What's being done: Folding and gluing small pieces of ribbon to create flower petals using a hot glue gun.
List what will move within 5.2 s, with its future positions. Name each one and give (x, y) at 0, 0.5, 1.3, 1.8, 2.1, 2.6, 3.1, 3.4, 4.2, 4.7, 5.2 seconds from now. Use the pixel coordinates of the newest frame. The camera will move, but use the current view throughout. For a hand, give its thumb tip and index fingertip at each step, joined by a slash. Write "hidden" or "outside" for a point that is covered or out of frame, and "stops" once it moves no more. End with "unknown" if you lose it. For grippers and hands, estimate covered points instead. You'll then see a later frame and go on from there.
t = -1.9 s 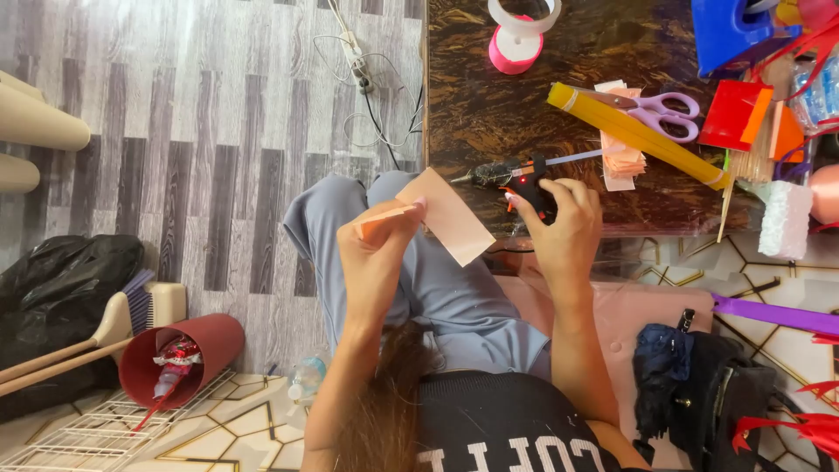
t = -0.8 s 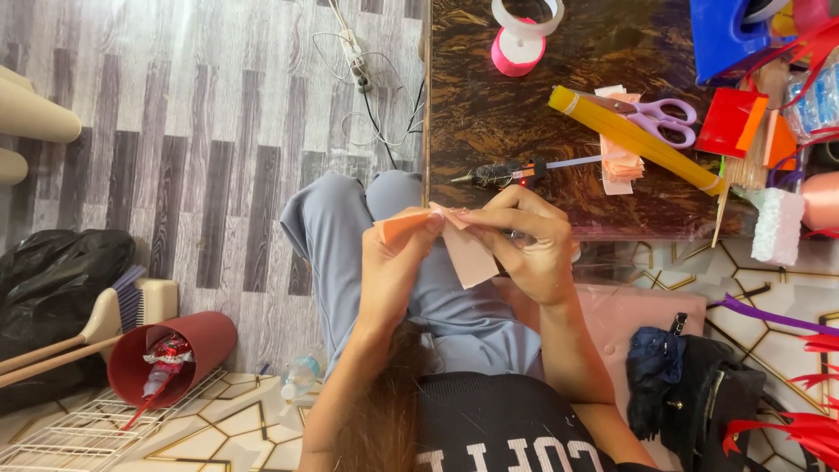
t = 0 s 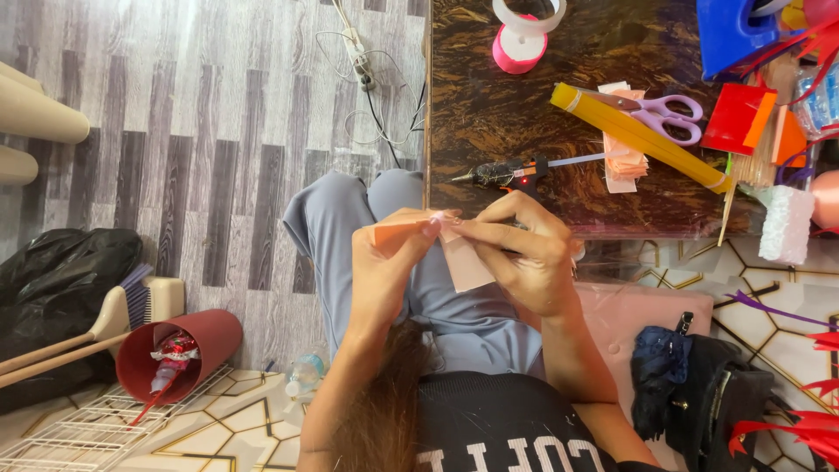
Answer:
peach ribbon piece: (463, 256) (452, 255) (451, 263) (451, 256) (456, 256) (445, 252) (445, 238) (468, 201) (465, 201) (471, 199) (478, 199)
small bunch of peach ribbon strips: (397, 231) (402, 232) (415, 238) (401, 240) (394, 237) (379, 227) (394, 231) (409, 233) (399, 232) (408, 237) (412, 257)
left hand: (449, 221)/(450, 234) (433, 216)/(437, 228) (442, 219)/(447, 218) (443, 229)/(441, 230) (443, 229)/(442, 237) (434, 222)/(430, 230) (439, 220)/(434, 225) (462, 229)/(448, 199) (451, 215)/(452, 223) (451, 222)/(449, 221) (463, 247)/(452, 228)
right hand: (466, 226)/(456, 227) (466, 245)/(462, 212) (444, 239)/(449, 242) (445, 242)/(450, 241) (441, 245)/(449, 246) (449, 241)/(450, 244) (455, 233)/(458, 237) (477, 209)/(475, 216) (470, 232)/(468, 217) (460, 239)/(469, 225) (464, 232)/(475, 221)

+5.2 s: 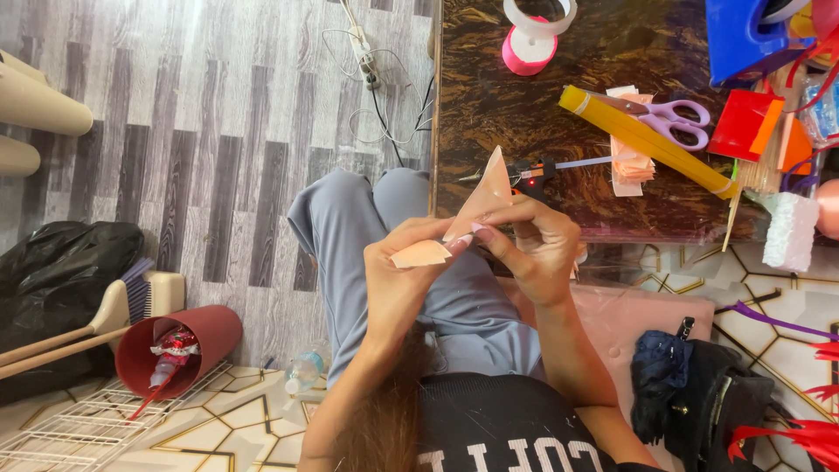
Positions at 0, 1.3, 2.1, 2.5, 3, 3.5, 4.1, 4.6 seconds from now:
peach ribbon piece: (486, 198) (481, 193) (480, 222) (475, 200) (439, 192) (435, 199) (449, 215) (451, 217)
small bunch of peach ribbon strips: (419, 254) (411, 249) (426, 239) (411, 215) (389, 209) (389, 214) (411, 221) (415, 229)
left hand: (471, 245)/(460, 226) (457, 232)/(453, 227) (464, 236)/(456, 233) (477, 213)/(458, 201) (424, 195)/(417, 198) (426, 194)/(423, 195) (440, 205)/(438, 204) (443, 211)/(439, 206)
right hand: (471, 231)/(482, 220) (463, 217)/(492, 165) (475, 230)/(483, 188) (500, 189)/(516, 172) (553, 179)/(562, 172) (512, 200)/(547, 189) (528, 198)/(556, 191) (528, 197)/(556, 191)

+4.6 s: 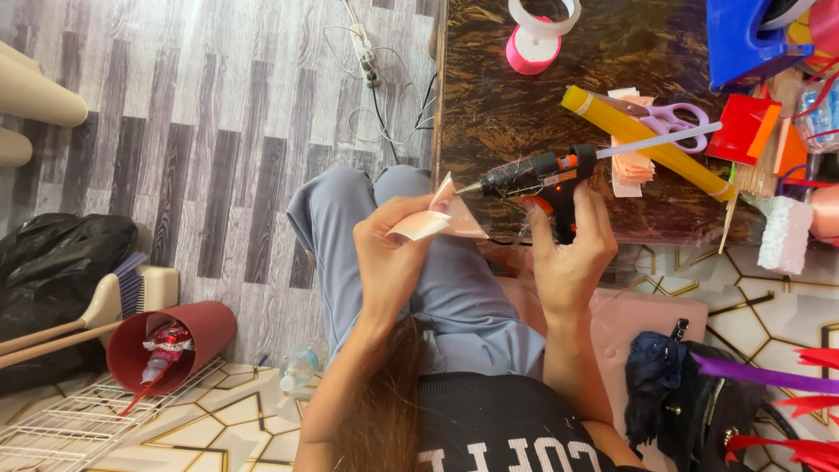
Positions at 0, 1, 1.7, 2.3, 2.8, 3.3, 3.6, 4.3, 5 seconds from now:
black and orange hot glue gun: (545, 174) (547, 178) (562, 184) (546, 185) (533, 177) (511, 173) stops
peach ribbon piece: (456, 214) (455, 213) (441, 205) (439, 205) (446, 214) (454, 212) (456, 205) (474, 201) (470, 200)
small bunch of peach ribbon strips: (419, 226) (422, 230) (403, 217) (400, 220) (400, 227) (403, 214) (404, 204) (413, 205) (413, 226)
left hand: (449, 207)/(445, 203) (447, 205)/(443, 203) (427, 202)/(426, 196) (424, 200)/(422, 194) (431, 208)/(428, 203) (442, 200)/(441, 194) (445, 195)/(442, 191) (473, 213)/(463, 187) (474, 228)/(449, 175)
right hand: (532, 196)/(560, 190) (532, 200)/(567, 187) (539, 205)/(573, 197) (534, 209)/(564, 198) (518, 197)/(558, 180) (496, 203)/(534, 179) (511, 213)/(542, 192) (491, 238)/(491, 247) (485, 225)/(505, 221)

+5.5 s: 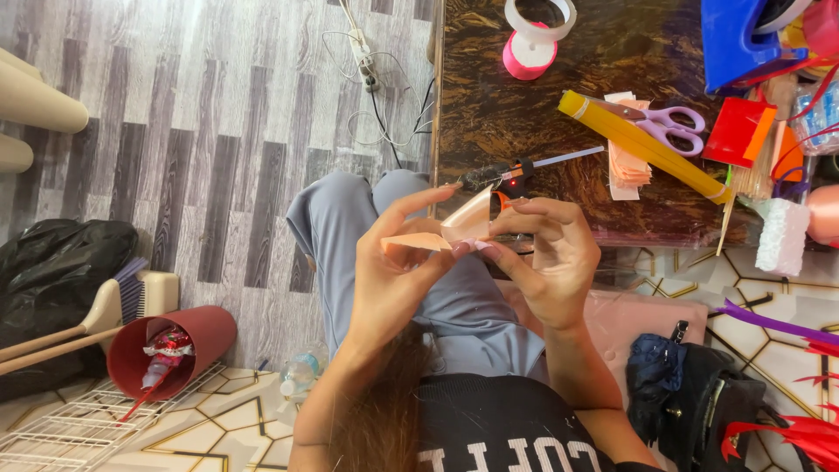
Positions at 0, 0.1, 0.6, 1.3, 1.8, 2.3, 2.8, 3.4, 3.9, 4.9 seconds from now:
peach ribbon piece: (468, 220) (470, 223) (482, 216) (479, 214) (483, 212) (473, 214) (468, 232) (464, 245) (463, 251) (459, 239)
small bunch of peach ribbon strips: (414, 243) (416, 244) (433, 245) (423, 237) (436, 239) (422, 234) (430, 235) (435, 234) (425, 236) (425, 240)
left hand: (472, 244)/(453, 187) (470, 248)/(453, 191) (480, 255)/(459, 188) (480, 245)/(457, 182) (477, 241)/(469, 200) (471, 243)/(456, 194) (475, 239)/(474, 226) (464, 236)/(479, 228) (464, 237)/(475, 229) (465, 234)/(468, 219)
right hand: (482, 248)/(522, 209) (482, 249)/(522, 208) (488, 241)/(538, 210) (517, 229)/(538, 179) (481, 242)/(519, 198) (560, 181)/(549, 171) (481, 214)/(480, 214) (475, 228)/(474, 212) (486, 237)/(474, 226) (498, 227)/(483, 215)

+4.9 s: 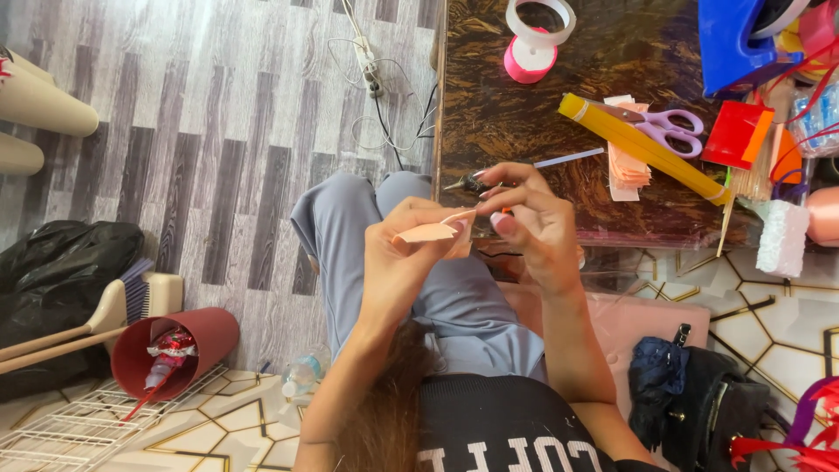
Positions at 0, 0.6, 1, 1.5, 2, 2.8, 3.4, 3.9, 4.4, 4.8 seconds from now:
black and orange hot glue gun: (482, 180) (482, 180) (482, 180) (482, 180) (482, 180) (502, 162) (561, 172) stops
peach ribbon piece: (459, 233) (476, 226) (599, 205) hidden hidden hidden hidden hidden hidden hidden
peach ribbon piece: hidden hidden hidden hidden (425, 227) (441, 200) (445, 208) (459, 213) (463, 217) (468, 217)
small bunch of peach ribbon strips: (426, 233) (415, 227) (345, 239) (349, 218) (390, 217) (387, 216) (387, 211) (410, 220) (417, 231) (424, 236)
left hand: (465, 227)/(468, 213) (449, 223)/(456, 209) (351, 222)/(370, 208) (359, 190)/(370, 185) (425, 193)/(421, 204) (413, 193)/(414, 213) (421, 195)/(419, 197) (435, 204)/(432, 201) (436, 208)/(434, 205) (445, 210)/(442, 209)
right hand: (498, 221)/(482, 210) (489, 210)/(492, 212) (613, 200)/(618, 198) (586, 213)/(592, 209) (417, 263)/(428, 241) (491, 200)/(543, 183) (537, 205)/(560, 185) (531, 190)/(556, 199) (529, 190)/(557, 207) (527, 189)/(560, 207)

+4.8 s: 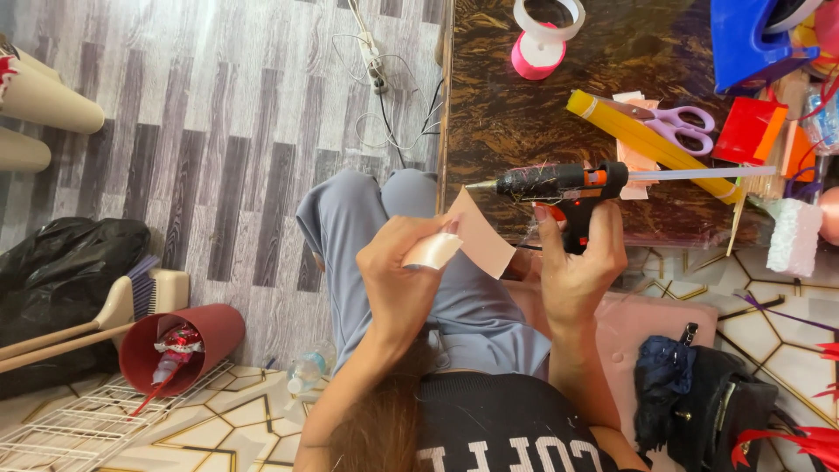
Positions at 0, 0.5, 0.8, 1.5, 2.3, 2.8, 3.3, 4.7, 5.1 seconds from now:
black and orange hot glue gun: (570, 184) (592, 190) (578, 203) (558, 205) (547, 203) (546, 179) stops
peach ribbon piece: (477, 232) (459, 225) (440, 211) (427, 208) (423, 212) (461, 221) (477, 218) (486, 255) (479, 263)
small bunch of peach ribbon strips: (433, 250) (409, 239) (388, 229) (372, 232) (372, 238) (400, 223) (420, 215) (425, 230) (419, 230)
left hand: (454, 225)/(451, 224) (433, 215)/(429, 214) (409, 203)/(407, 207) (390, 197)/(392, 205) (393, 203)/(396, 213) (430, 205)/(432, 213) (451, 204)/(454, 207) (469, 220)/(474, 226) (472, 214)/(476, 224)
right hand: (536, 202)/(569, 220) (556, 214)/(583, 221) (552, 227)/(579, 238) (538, 229)/(566, 234) (528, 227)/(557, 234) (532, 202)/(568, 187) (533, 209)/(563, 197) (489, 232)/(483, 231) (483, 241)/(473, 241)

